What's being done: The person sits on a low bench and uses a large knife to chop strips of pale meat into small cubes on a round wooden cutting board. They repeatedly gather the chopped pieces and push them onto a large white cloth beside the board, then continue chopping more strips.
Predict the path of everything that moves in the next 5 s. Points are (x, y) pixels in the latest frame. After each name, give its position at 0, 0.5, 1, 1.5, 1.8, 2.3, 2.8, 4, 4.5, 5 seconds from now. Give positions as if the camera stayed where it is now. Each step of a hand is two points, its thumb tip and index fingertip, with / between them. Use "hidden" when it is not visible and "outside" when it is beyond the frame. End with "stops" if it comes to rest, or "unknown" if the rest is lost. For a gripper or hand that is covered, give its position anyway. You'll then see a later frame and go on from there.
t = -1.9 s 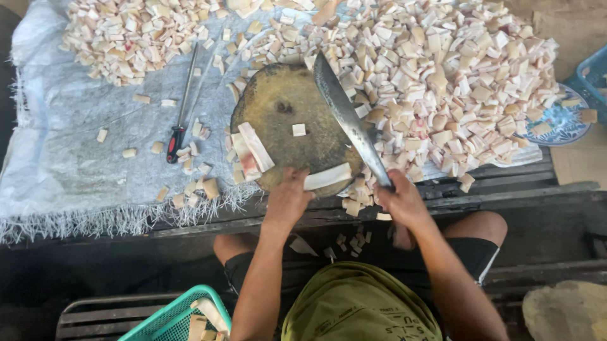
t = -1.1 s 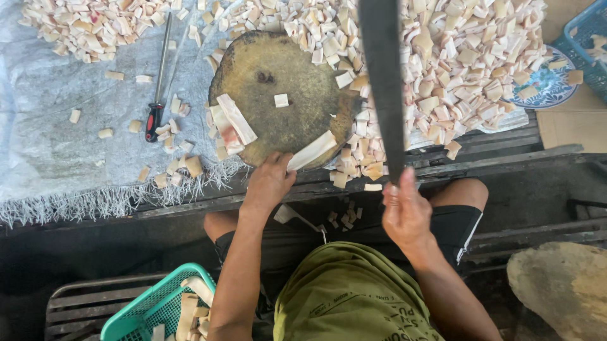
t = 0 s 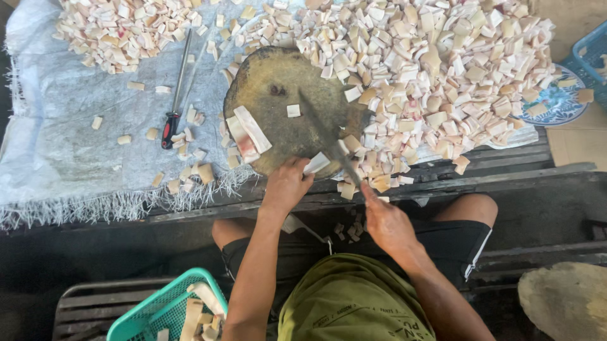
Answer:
large knife with wooden handle: (343, 161) (344, 155) (348, 155) (369, 150) (383, 147) (384, 123) (350, 139) (352, 135) (332, 169) (372, 148)
pale meat strip: (252, 129) (252, 129) (252, 129) (255, 115) (319, 140) (322, 156) (323, 158) (313, 161) (311, 164) hidden
left hand: (311, 175)/(308, 162) (313, 173)/(304, 157) (262, 149)/(250, 138) (267, 123)/(259, 116) (310, 150)/(311, 146) (296, 164)/(298, 154) (294, 171)/(304, 164) (301, 169)/(302, 158) (259, 149)/(250, 137) (244, 149)/(240, 138)
right hand: (368, 206)/(368, 177) (367, 210)/(368, 181) (370, 213)/(373, 188) (387, 196)/(391, 173) (398, 192)/(403, 167) (392, 190)/(404, 165) (375, 198)/(375, 169) (373, 208)/(379, 183) (368, 226)/(364, 196) (390, 194)/(393, 167)

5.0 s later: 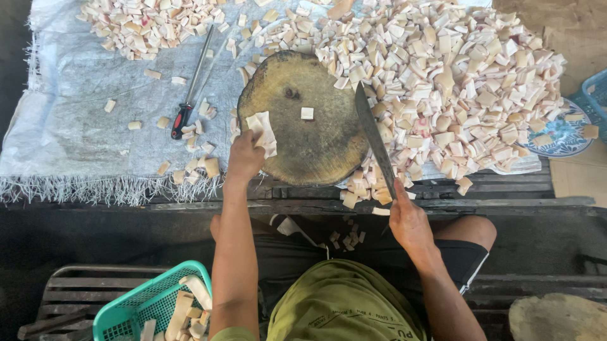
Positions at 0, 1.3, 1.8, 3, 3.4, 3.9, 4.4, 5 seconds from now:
large knife with wooden handle: (382, 159) (366, 158) (370, 146) (347, 174) (350, 197) (353, 185) (406, 136) (353, 168)
pale meat strip with red mark: (262, 134) (333, 161) (328, 163) (321, 173) hidden hidden hidden hidden
pale meat strip: (269, 128) (269, 128) (269, 128) (270, 133) (270, 132) (296, 140) (330, 160) (328, 163)
left hand: (257, 148)/(254, 137) (320, 177)/(328, 161) (318, 178)/(316, 159) (286, 154)/(268, 139) (275, 150)/(266, 135) (287, 161)/(285, 142) (314, 178)/(314, 157) (315, 177)/(314, 162)
right hand: (395, 206)/(401, 180) (384, 206)/(387, 177) (388, 209)/(394, 183) (367, 222)/(369, 192) (373, 239)/(373, 208) (378, 236)/(379, 209) (401, 202)/(417, 180) (368, 214)/(371, 187)

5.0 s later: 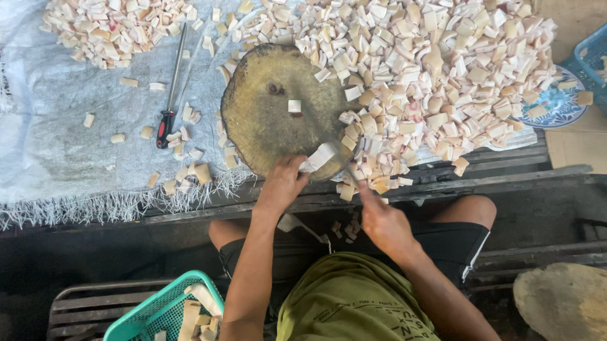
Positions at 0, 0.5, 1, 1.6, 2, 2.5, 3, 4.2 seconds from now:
large knife with wooden handle: (343, 161) (335, 174) (332, 170) (350, 160) (269, 157) (306, 166) (377, 156) (360, 141)
short pale meat strip: hidden hidden (200, 172) (200, 172) (198, 167) (221, 149) (321, 163) (319, 165)
left hand: (306, 174)/(303, 158) (307, 173)/(303, 158) (295, 171)/(282, 157) (265, 171)/(262, 168) (214, 177)/(193, 161) (211, 161)/(213, 154) (305, 167)/(308, 158) (310, 171)/(306, 166)
right hand: (364, 206)/(364, 179) (361, 215)/(359, 186) (360, 220)/(359, 189) (368, 204)/(366, 177) (291, 191)/(287, 166) (322, 196)/(321, 171) (392, 208)/(395, 178) (379, 211)/(382, 187)

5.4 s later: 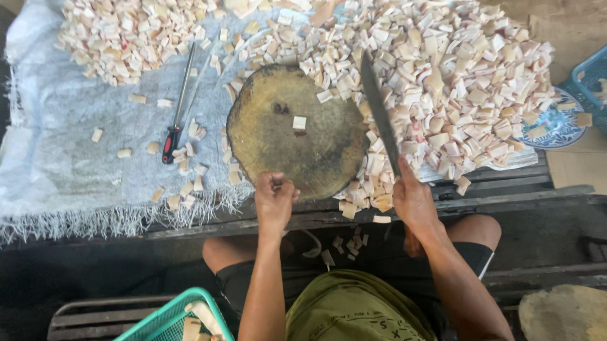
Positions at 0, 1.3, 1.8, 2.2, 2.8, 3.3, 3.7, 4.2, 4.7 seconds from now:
large knife with wooden handle: (391, 147) (283, 112) stops
heap of chopped meat cubes: (444, 90) (438, 84) (436, 81) (438, 72) (418, 81) stops
left hand: (288, 182)/(280, 176) (431, 182)/(407, 149) (434, 118)/(407, 113) (426, 112)/(429, 105) (320, 9)/outside (328, 17)/(315, 11) outside outside outside
right hand: (399, 183)/(402, 157) (406, 152)/(431, 136) (398, 117)/(410, 98) (407, 109)/(408, 90) outside outside outside outside (486, 8)/outside

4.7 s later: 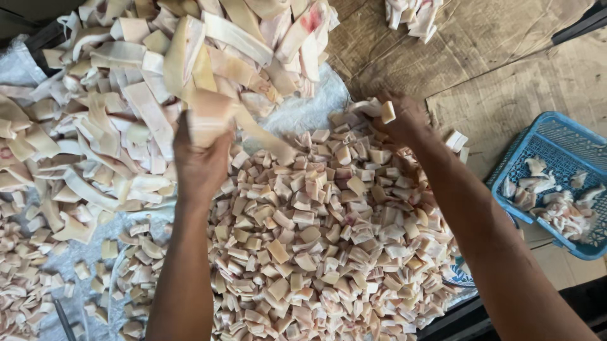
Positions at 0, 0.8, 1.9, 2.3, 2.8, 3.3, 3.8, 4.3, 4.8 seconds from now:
bunch of pale meat strips: (223, 99) (252, 66) (286, 164) outside outside outside stops
left hand: (228, 124)/(214, 106) (228, 63)/(197, 34) (291, 198)/(270, 155) outside outside outside (270, 281)/(261, 263) (280, 163)/(248, 124) (241, 150)/(225, 160)
right hand: (379, 123)/(378, 99) (308, 36)/(321, 18) (311, 148)/(292, 130) outside/(190, 314) outside outside (303, 221)/(308, 213) (320, 148)/(305, 120) (339, 84)/(347, 75)

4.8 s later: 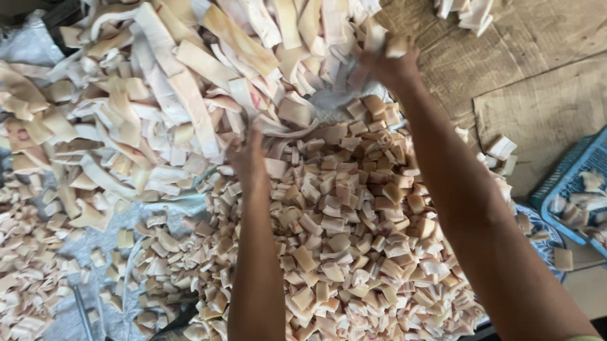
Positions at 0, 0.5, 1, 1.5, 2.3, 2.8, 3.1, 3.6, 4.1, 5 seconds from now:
sharpening steel with red and black handle: (83, 314) (83, 314) (83, 314) (83, 314) (83, 314) outside outside outside outside outside
bunch of pale meat strips: (294, 114) (305, 109) (285, 127) (287, 221) outside outside outside stops
left hand: (257, 128)/(238, 139) (293, 106)/(280, 115) (283, 128)/(270, 117) (285, 206)/(282, 188) outside outside outside outside outside outside
right hand: (368, 59)/(376, 51) (352, 69)/(374, 44) (293, 130)/(292, 112) (306, 224)/(300, 211) outside outside outside outside outside outside

